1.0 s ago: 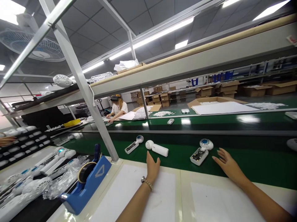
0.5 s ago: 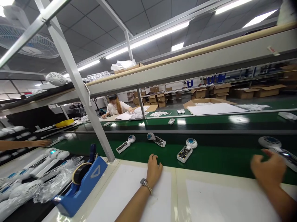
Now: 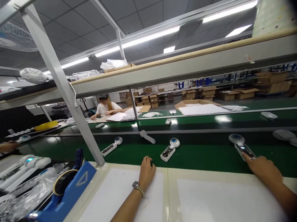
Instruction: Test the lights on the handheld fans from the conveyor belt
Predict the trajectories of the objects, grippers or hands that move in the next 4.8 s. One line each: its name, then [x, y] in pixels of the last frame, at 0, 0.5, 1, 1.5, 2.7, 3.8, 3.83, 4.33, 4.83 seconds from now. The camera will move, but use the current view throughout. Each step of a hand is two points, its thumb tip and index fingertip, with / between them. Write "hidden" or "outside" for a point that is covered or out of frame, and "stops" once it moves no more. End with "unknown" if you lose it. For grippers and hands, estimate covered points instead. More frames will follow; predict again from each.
white handheld fan: [242, 147] [201, 153] [165, 184] [171, 188] [171, 188] [170, 187] [170, 187] [170, 186] [171, 181]
left hand: [152, 165]/[153, 162] [154, 168]/[154, 155] [158, 169]/[162, 158] [161, 171]/[163, 159] [162, 171]/[163, 159] [163, 173]/[164, 159] [163, 173]/[164, 159] [163, 174]/[164, 160] [162, 174]/[163, 157]
right hand: [241, 153]/[258, 160] [207, 162]/[209, 156] [169, 181]/[165, 174] [167, 186]/[166, 179] [169, 184]/[165, 178] [169, 187]/[164, 181] [169, 187]/[164, 181] [169, 186]/[164, 182] [170, 178]/[167, 178]

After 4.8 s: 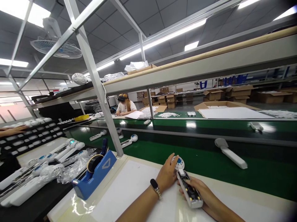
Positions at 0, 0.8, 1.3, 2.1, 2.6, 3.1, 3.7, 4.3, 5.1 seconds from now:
white handheld fan: [187, 182] [179, 154] [170, 154] [129, 167] [110, 174] stops
white handheld fan: [231, 153] [231, 153] [189, 149] [212, 156] [193, 172] [186, 180] [186, 180] [186, 177] [187, 183]
left hand: [176, 173]/[178, 157] [175, 172]/[180, 162] [184, 172]/[178, 159] [128, 181]/[132, 175] [155, 177]/[156, 165] [183, 174]/[182, 157] [181, 171]/[184, 157] [176, 169]/[183, 156] [184, 176]/[183, 159]
right hand: [185, 178]/[181, 178] [225, 156]/[232, 157] [192, 155]/[195, 155] [199, 155]/[200, 153] [189, 168]/[188, 161] [186, 179]/[187, 170] [186, 177]/[183, 170] [186, 177]/[182, 168] [187, 183]/[188, 172]

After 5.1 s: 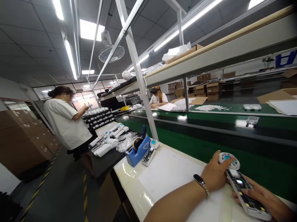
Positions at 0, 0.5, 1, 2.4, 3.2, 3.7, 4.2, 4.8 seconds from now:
white handheld fan: [241, 186] [242, 187] [242, 187] [159, 153] stops
white handheld fan: hidden hidden hidden hidden hidden [252, 171] [238, 183] [242, 186]
left hand: [233, 177]/[234, 159] [233, 178]/[234, 159] [233, 178]/[233, 158] [156, 165]/[162, 154] [160, 163]/[166, 155] [205, 175]/[208, 160] [228, 166]/[231, 154] [227, 165]/[235, 154]

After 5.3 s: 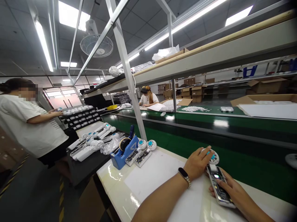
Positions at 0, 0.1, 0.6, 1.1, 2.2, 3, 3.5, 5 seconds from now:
white handheld fan: [218, 179] [219, 179] [219, 179] [225, 173] [153, 157] [168, 154] stops
white handheld fan: [292, 160] [292, 160] [292, 160] [292, 160] [227, 149] [236, 165] [227, 166] [225, 169]
left hand: [208, 162]/[215, 150] [209, 162]/[214, 150] [208, 163]/[214, 152] [202, 161]/[213, 150] [168, 160]/[170, 150] [214, 158]/[218, 160] [214, 160]/[215, 158] [210, 156]/[207, 146]
right hand: [214, 175]/[217, 167] [214, 176]/[215, 167] [216, 178]/[214, 167] [215, 177]/[212, 164] [222, 156]/[232, 152] [219, 167]/[217, 165] [218, 168]/[214, 163] [215, 173]/[211, 168]

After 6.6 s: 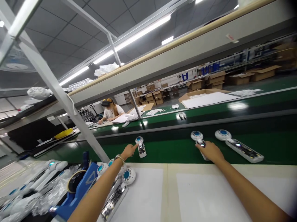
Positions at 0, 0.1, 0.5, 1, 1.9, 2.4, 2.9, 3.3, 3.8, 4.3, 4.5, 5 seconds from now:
white handheld fan: [141, 147] [147, 146] [159, 145] [165, 161] [165, 161] [166, 162] [165, 161] [166, 162] [164, 161] [165, 161] [165, 161] [165, 175]
white handheld fan: [200, 144] [198, 144] [196, 147] [181, 160] [182, 159] [182, 159] [182, 159] [183, 159] [183, 159] [184, 158] [183, 158] [184, 187]
right hand: [198, 144]/[203, 145] [194, 147]/[201, 144] [189, 147]/[190, 147] [183, 159]/[183, 153] [184, 159]/[184, 152] [183, 160]/[185, 152] [184, 159]/[185, 152] [185, 161]/[185, 151] [185, 162]/[185, 151] [185, 162]/[185, 151] [185, 162]/[185, 150] [182, 160]/[177, 174]

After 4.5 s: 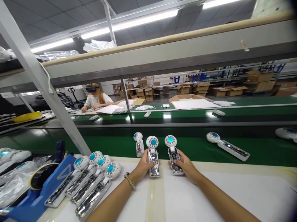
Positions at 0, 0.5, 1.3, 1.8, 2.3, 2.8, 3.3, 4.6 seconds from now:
white handheld fan: [153, 157] [152, 172] [113, 191] stops
white handheld fan: [174, 155] [175, 183] [146, 182] stops
white handheld fan: [139, 144] [139, 144] [126, 143] [131, 140] [158, 169] [166, 181] stops
white handheld fan: [227, 146] [227, 146] [210, 146] [198, 141] [205, 186] [191, 187] [191, 185] [190, 189]
left hand: [157, 163]/[154, 150] [150, 158]/[156, 163] [131, 140]/[128, 139] [133, 137]/[133, 139] [162, 169]/[160, 161] [172, 187]/[167, 173] [174, 187]/[168, 172] [176, 193]/[168, 173]
right hand: [173, 159]/[173, 148] [171, 157]/[166, 170] [189, 145]/[187, 141] [191, 148]/[194, 146] [191, 169]/[186, 162] [184, 180]/[179, 168] [184, 180]/[180, 166] [185, 188]/[179, 168]

